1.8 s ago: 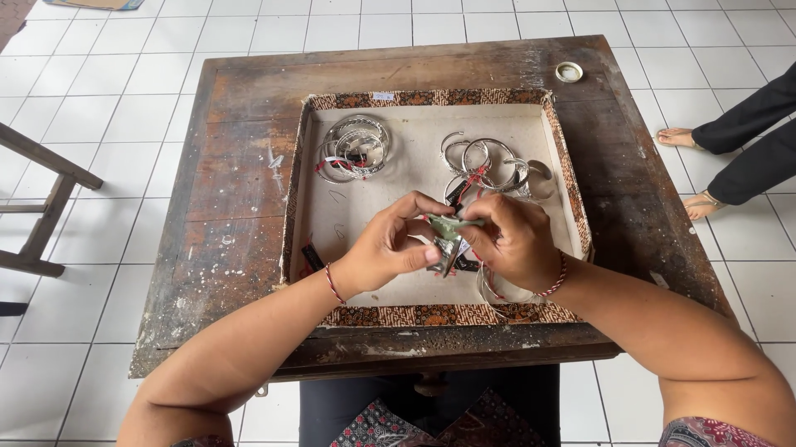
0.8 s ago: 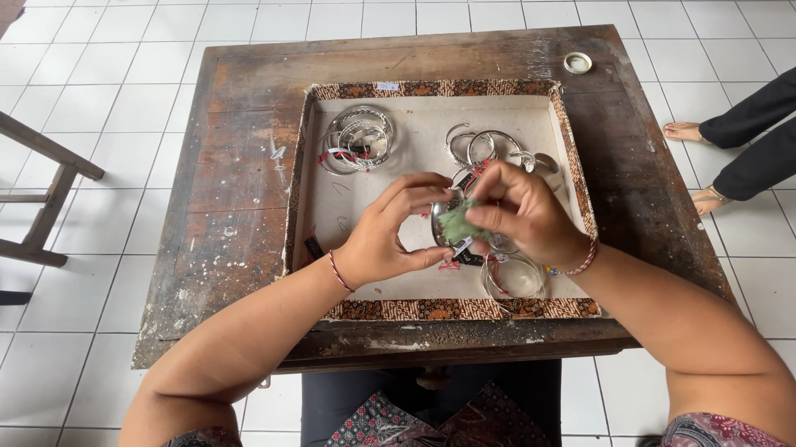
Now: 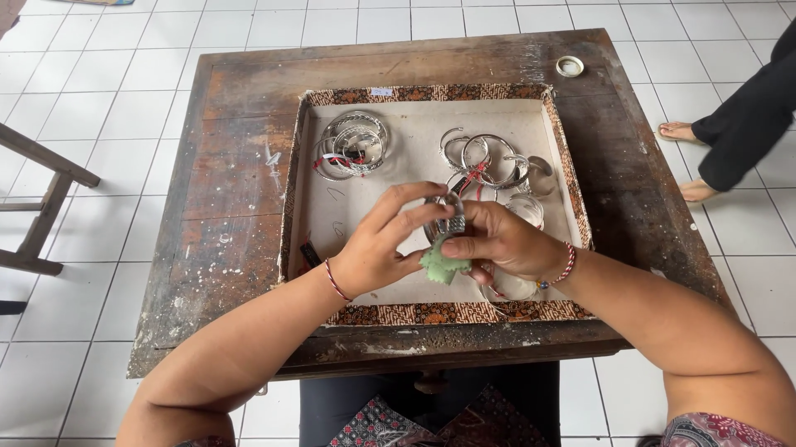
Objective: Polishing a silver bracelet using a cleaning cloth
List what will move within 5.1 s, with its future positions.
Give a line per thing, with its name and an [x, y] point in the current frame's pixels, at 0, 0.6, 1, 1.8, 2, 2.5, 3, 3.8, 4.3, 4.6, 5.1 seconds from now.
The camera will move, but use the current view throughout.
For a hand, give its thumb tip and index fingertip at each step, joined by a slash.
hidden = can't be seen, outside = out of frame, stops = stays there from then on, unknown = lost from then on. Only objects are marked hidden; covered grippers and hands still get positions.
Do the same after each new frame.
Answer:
green cleaning cloth: [443, 262] [445, 261] [446, 252] [433, 245] [442, 237] [445, 233] [448, 233] [445, 239] [447, 233] [444, 241] [449, 236]
wide silver bracelet: [444, 217] [444, 217] [441, 214] [428, 204] [434, 205] [429, 203] [436, 220] [422, 218] [430, 214] [434, 222] [435, 221]
left hand: [451, 245]/[451, 208] [449, 244]/[452, 211] [450, 243]/[447, 205] [429, 220]/[422, 172] [425, 211]/[426, 176] [430, 213]/[418, 180] [452, 241]/[444, 211] [435, 232]/[425, 214] [418, 211]/[438, 223] [435, 227]/[442, 216] [429, 223]/[442, 219]
right hand: [444, 251]/[433, 238] [446, 246]/[437, 234] [446, 238]/[439, 228] [443, 238]/[438, 230] [449, 225]/[457, 233] [449, 226]/[446, 224] [447, 222]/[452, 231] [441, 228]/[441, 223] [443, 224]/[453, 238] [448, 222]/[458, 235] [450, 218]/[461, 237]

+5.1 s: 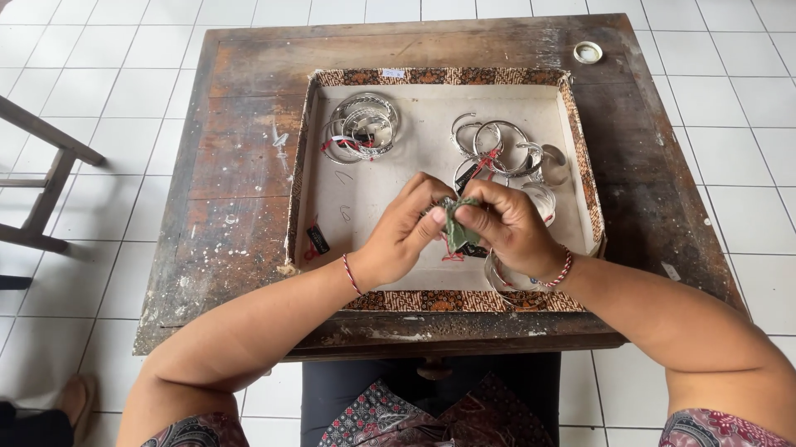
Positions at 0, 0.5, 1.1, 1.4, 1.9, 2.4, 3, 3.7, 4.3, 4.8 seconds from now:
green cleaning cloth: [459, 223] [450, 230] [452, 224] [450, 222] [448, 226] [448, 230] [449, 227] [452, 219] [448, 216] [475, 197]
wide silver bracelet: [446, 207] [433, 204] [442, 200] [444, 197] [439, 199] [433, 200] [440, 198] [446, 198] [446, 190] [431, 174]
left hand: [440, 209]/[453, 205] [415, 182]/[440, 192] [430, 186]/[456, 186] [437, 193]/[458, 178] [426, 183]/[450, 169] [416, 178]/[455, 173] [424, 178]/[452, 181] [442, 198]/[446, 185] [435, 186]/[441, 179] [413, 157]/[426, 147]
right hand: [462, 204]/[472, 225] [447, 225]/[455, 223] [452, 214]/[462, 219] [452, 208]/[469, 227] [450, 212]/[466, 221] [446, 222]/[456, 222] [448, 214]/[459, 223] [454, 207]/[470, 219] [453, 207]/[457, 216] [470, 191]/[458, 177]

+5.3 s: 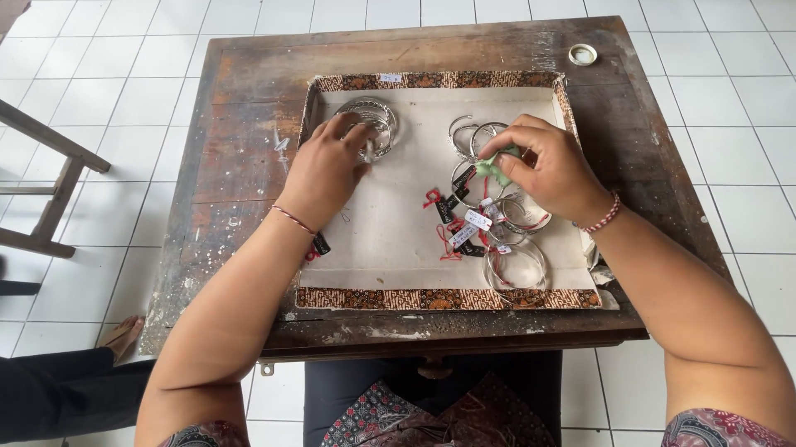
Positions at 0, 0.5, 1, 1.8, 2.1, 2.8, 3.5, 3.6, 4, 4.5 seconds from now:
green cleaning cloth: [495, 165] hidden hidden [555, 144] [524, 144] [484, 178] [456, 208] [457, 204] [454, 204] [454, 210]
wide silver bracelet: [399, 170] [372, 166] [348, 162] stops
patterned silver cuff bracelet: hidden hidden hidden [529, 142] [494, 130] [449, 181] stops
left hand: [364, 169]/[372, 134] [299, 109]/[394, 90] [395, 158]/[411, 203] [440, 216]/[450, 203] [444, 214]/[452, 204] [444, 204]/[441, 197] [450, 217]/[449, 220] [458, 219]/[456, 223] [454, 218]/[450, 224] [449, 221]/[442, 218]
right hand: [498, 157]/[486, 154] [513, 170]/[495, 187] [530, 162]/[528, 166] [558, 131]/[547, 136] [505, 154]/[508, 152] [486, 181]/[485, 149] [463, 197]/[461, 206] [467, 192]/[464, 211] [464, 196]/[460, 211] [453, 207]/[457, 216]

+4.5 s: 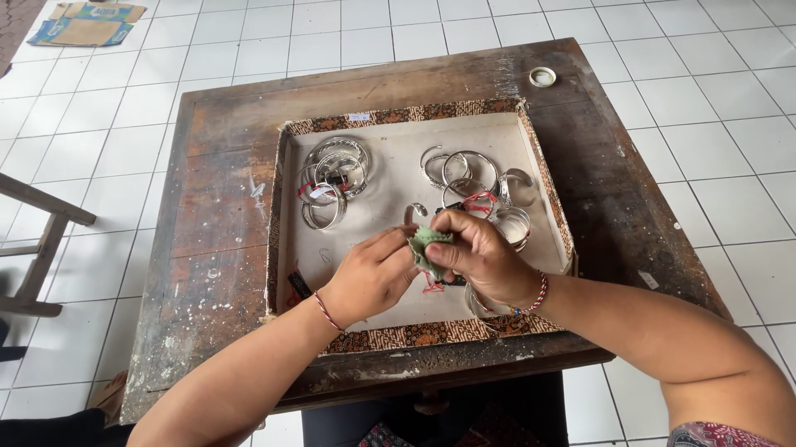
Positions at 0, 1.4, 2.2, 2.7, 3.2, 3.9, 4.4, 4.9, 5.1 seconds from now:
green cleaning cloth: [429, 248] [427, 236] [424, 271] [424, 255] [428, 257] [435, 237] [432, 244] [429, 247] [427, 260]
patterned silver cuff bracelet: [417, 220] [424, 220] [432, 229] [424, 226] [416, 231] [417, 247] [421, 234] [426, 232] [428, 231]
left hand: [425, 261]/[418, 258] [436, 261]/[431, 260] [423, 256]/[425, 259] [427, 261]/[414, 254] [428, 261]/[414, 214] [433, 269]/[420, 215] [437, 270]/[426, 212] [435, 274]/[427, 217] [431, 268]/[423, 212]
right hand: [428, 246]/[434, 253] [436, 225]/[437, 243] [420, 266]/[434, 253] [425, 253]/[430, 250] [426, 256]/[432, 249] [439, 237]/[441, 263] [434, 244]/[435, 257] [429, 248]/[431, 258] [422, 269]/[432, 253]

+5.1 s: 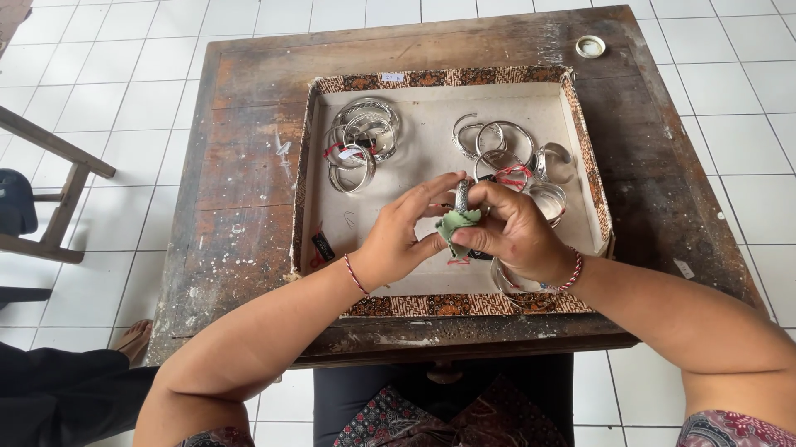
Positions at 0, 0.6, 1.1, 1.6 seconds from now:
patterned silver cuff bracelet: [461, 199] [448, 189] [441, 199] [442, 206]
left hand: [461, 236]/[458, 177] [456, 223]/[442, 165] [423, 189]/[432, 175] [431, 198]/[447, 194]
right hand: [453, 237]/[463, 221] [460, 215]/[465, 216] [456, 222]/[452, 212] [456, 230]/[443, 223]

